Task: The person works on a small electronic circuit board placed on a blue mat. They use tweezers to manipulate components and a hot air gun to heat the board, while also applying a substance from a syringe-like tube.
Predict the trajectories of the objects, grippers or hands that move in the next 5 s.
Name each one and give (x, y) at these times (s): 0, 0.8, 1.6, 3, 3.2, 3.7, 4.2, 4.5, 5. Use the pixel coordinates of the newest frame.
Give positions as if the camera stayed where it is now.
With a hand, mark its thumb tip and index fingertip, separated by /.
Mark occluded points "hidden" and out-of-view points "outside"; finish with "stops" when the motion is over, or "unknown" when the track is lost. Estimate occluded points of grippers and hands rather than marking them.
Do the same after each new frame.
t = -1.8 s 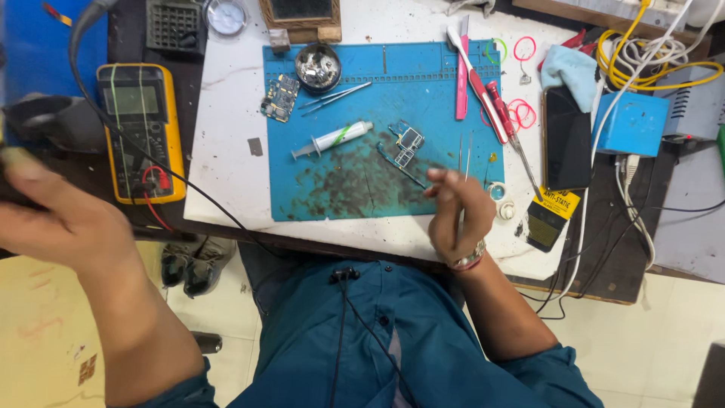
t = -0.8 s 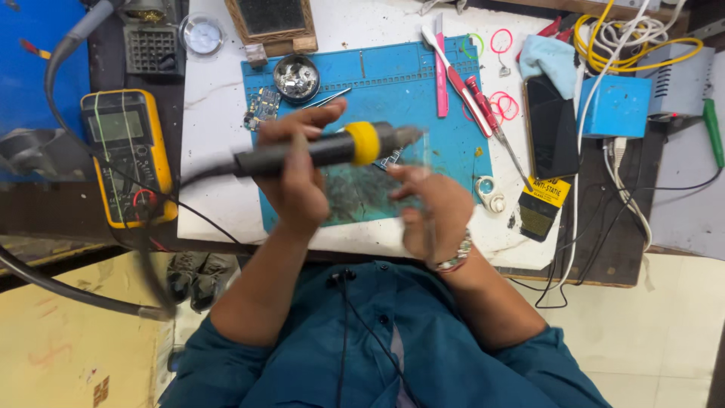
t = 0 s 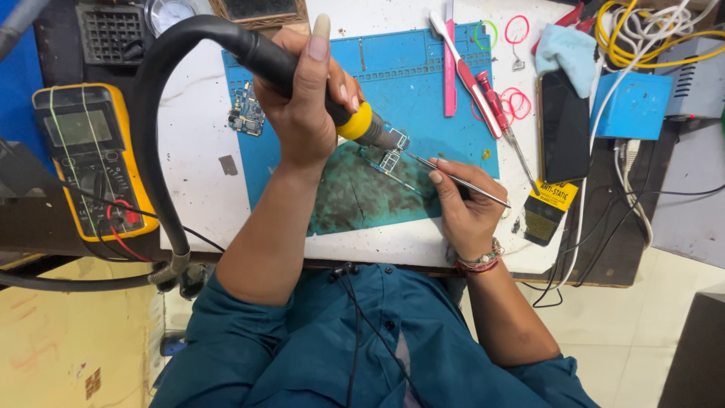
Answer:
black and yellow hot air gun: (317, 93) (320, 96) (324, 97) (354, 78) stops
left hand: (318, 45)/(322, 65) (325, 53)/(329, 72) (328, 54)/(333, 74) (389, 42)/(382, 69) stops

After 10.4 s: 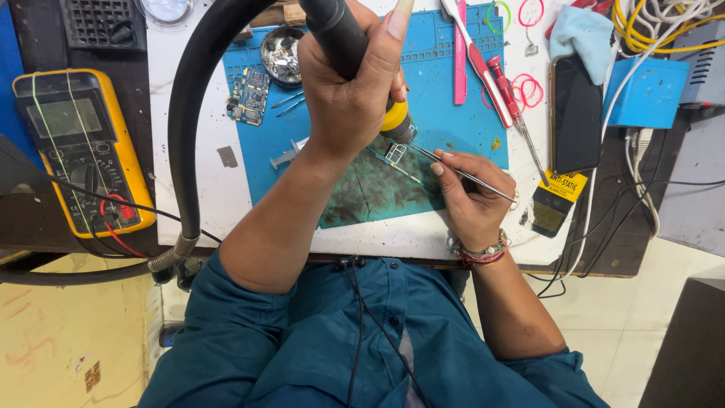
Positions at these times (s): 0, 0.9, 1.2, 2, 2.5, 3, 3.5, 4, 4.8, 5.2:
black and yellow hot air gun: (357, 62) (357, 63) (356, 64) (356, 65) (370, 76) (382, 84) (432, 73) (422, 70) (417, 71) (414, 72)
left hand: (396, 25)/(390, 56) (398, 26)/(391, 60) (396, 26)/(389, 59) (398, 26)/(391, 60) (412, 41)/(396, 80) (434, 52)/(410, 85) (490, 58)/(447, 102) (483, 49)/(441, 98) (476, 51)/(440, 95) (473, 51)/(430, 96)

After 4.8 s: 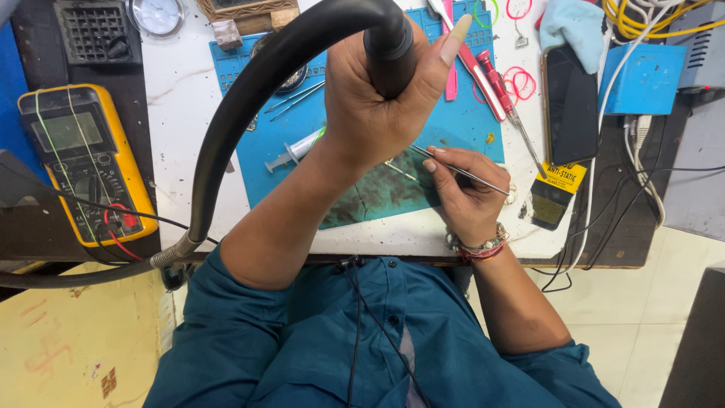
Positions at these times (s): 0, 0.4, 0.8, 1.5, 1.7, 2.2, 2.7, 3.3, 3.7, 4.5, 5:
black and yellow hot air gun: (391, 69) (389, 70) (308, 126) outside outside outside outside outside stops
long steel tweezers: (458, 170) (459, 170) (468, 162) (486, 168) (479, 154) (479, 143) (475, 150) (480, 149) (470, 164) (457, 185) (455, 185)
white syringe with green label: (306, 145) (306, 145) (306, 145) (306, 145) (306, 145) (306, 145) (306, 145) (306, 145) (302, 143) (339, 172) (338, 172)
left hand: (454, 45)/(423, 91) (452, 45)/(412, 93) (338, 97)/(327, 107) outside outside/(25, 173) (95, 233)/(106, 225) (84, 250)/(11, 261) (335, 149)/(309, 101) (310, 154)/(296, 135) (337, 178)/(332, 159) (337, 177)/(331, 161)
right hand: (431, 161)/(435, 152) (432, 162)/(436, 152) (441, 152)/(448, 142) (461, 157)/(471, 147) (455, 144)/(464, 134) (453, 133)/(463, 123) (450, 140)/(461, 129) (459, 143)/(469, 127) (454, 157)/(464, 142) (441, 181)/(442, 168) (436, 181)/(438, 166)

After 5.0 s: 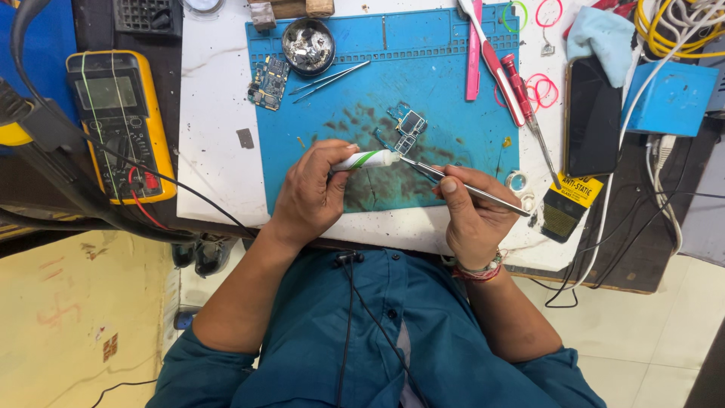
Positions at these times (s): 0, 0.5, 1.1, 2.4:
long steel tweezers: (466, 187) (463, 183) (495, 167) (437, 183)
white syringe with green label: (353, 161) (354, 159) (294, 129) (311, 149)
left hand: (352, 168)/(349, 151) (349, 167)/(348, 148) (375, 147)/(360, 91) (299, 158)/(305, 140)
right hand: (448, 181)/(451, 167) (453, 181)/(455, 167) (480, 160)/(482, 149) (418, 181)/(424, 166)

